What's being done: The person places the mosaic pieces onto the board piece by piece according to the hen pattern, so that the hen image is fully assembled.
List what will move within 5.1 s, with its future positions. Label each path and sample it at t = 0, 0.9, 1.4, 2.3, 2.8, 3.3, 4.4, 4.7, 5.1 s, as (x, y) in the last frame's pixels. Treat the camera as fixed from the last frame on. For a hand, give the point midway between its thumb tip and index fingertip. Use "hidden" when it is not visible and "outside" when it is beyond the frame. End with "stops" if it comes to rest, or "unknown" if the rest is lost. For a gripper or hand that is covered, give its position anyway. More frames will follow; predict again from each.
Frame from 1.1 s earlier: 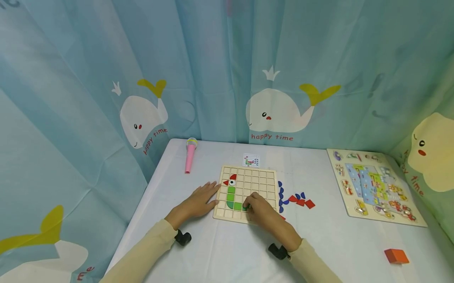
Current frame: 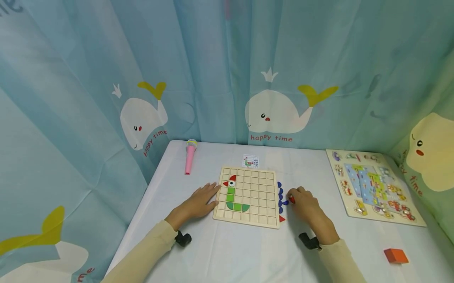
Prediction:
red quarter-circle mosaic piece: (292, 200) (294, 202) (294, 201) (258, 197) (261, 192) (260, 192) (237, 196) stops
right hand: (299, 201) (305, 204) (303, 203) (267, 198) (268, 194) (268, 195) (244, 200) (245, 200) (249, 200)

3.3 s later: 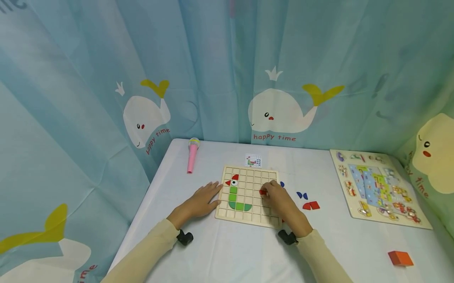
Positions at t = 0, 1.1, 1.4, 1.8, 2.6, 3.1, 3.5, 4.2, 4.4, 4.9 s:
red quarter-circle mosaic piece: (263, 192) (240, 196) stops
red square mosaic piece: (314, 205) (314, 205) (314, 205) (314, 205) (314, 205) (314, 205) (309, 197) (253, 196) (251, 198) (249, 199)
right hand: (271, 195) (246, 200) (247, 200) (251, 200) (320, 205) (321, 207) (316, 198) (261, 199) (258, 199) (257, 201)

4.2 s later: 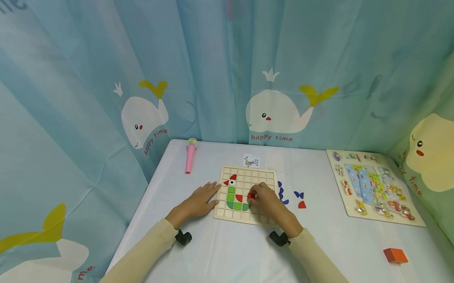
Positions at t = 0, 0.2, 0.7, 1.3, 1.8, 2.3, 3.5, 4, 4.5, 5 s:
red quarter-circle mosaic piece: (302, 205) (302, 205) (302, 205) (302, 205) (302, 205) (299, 206) (293, 204) (263, 200) (254, 200) (254, 200)
right hand: (259, 198) (256, 199) (255, 200) (270, 200) (310, 207) (306, 209) (298, 207) (270, 203) (262, 203) (263, 202)

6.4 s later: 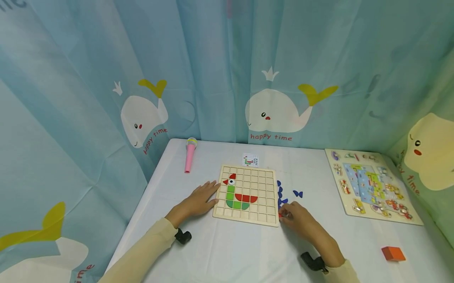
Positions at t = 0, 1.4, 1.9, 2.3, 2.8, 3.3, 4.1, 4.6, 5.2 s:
red triangle mosaic piece: (282, 215) (284, 218) (281, 214) (250, 211) (238, 213) stops
right hand: (288, 218) (294, 219) (290, 215) (259, 214) (248, 214) (245, 216) (247, 213) (281, 185) (288, 184)

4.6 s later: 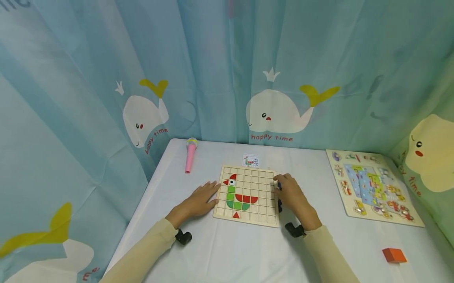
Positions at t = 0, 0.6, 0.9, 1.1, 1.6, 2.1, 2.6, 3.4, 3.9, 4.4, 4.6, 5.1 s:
blue semicircle mosaic piece: (279, 185) (283, 182) (282, 182) (282, 183) (270, 186) (257, 193) stops
right hand: (282, 185) (289, 184) (290, 185) (290, 185) (276, 188) (264, 195) (263, 195) (264, 194) (269, 190) (293, 188) stops

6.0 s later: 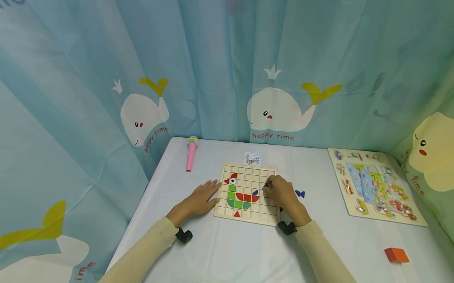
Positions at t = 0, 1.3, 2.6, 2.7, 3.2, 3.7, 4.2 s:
blue semicircle mosaic piece: (298, 193) hidden (296, 191) (295, 191) (277, 190) (267, 191) (266, 191)
right hand: (274, 187) (290, 188) (303, 193) (302, 193) (283, 193) (273, 195) (273, 194)

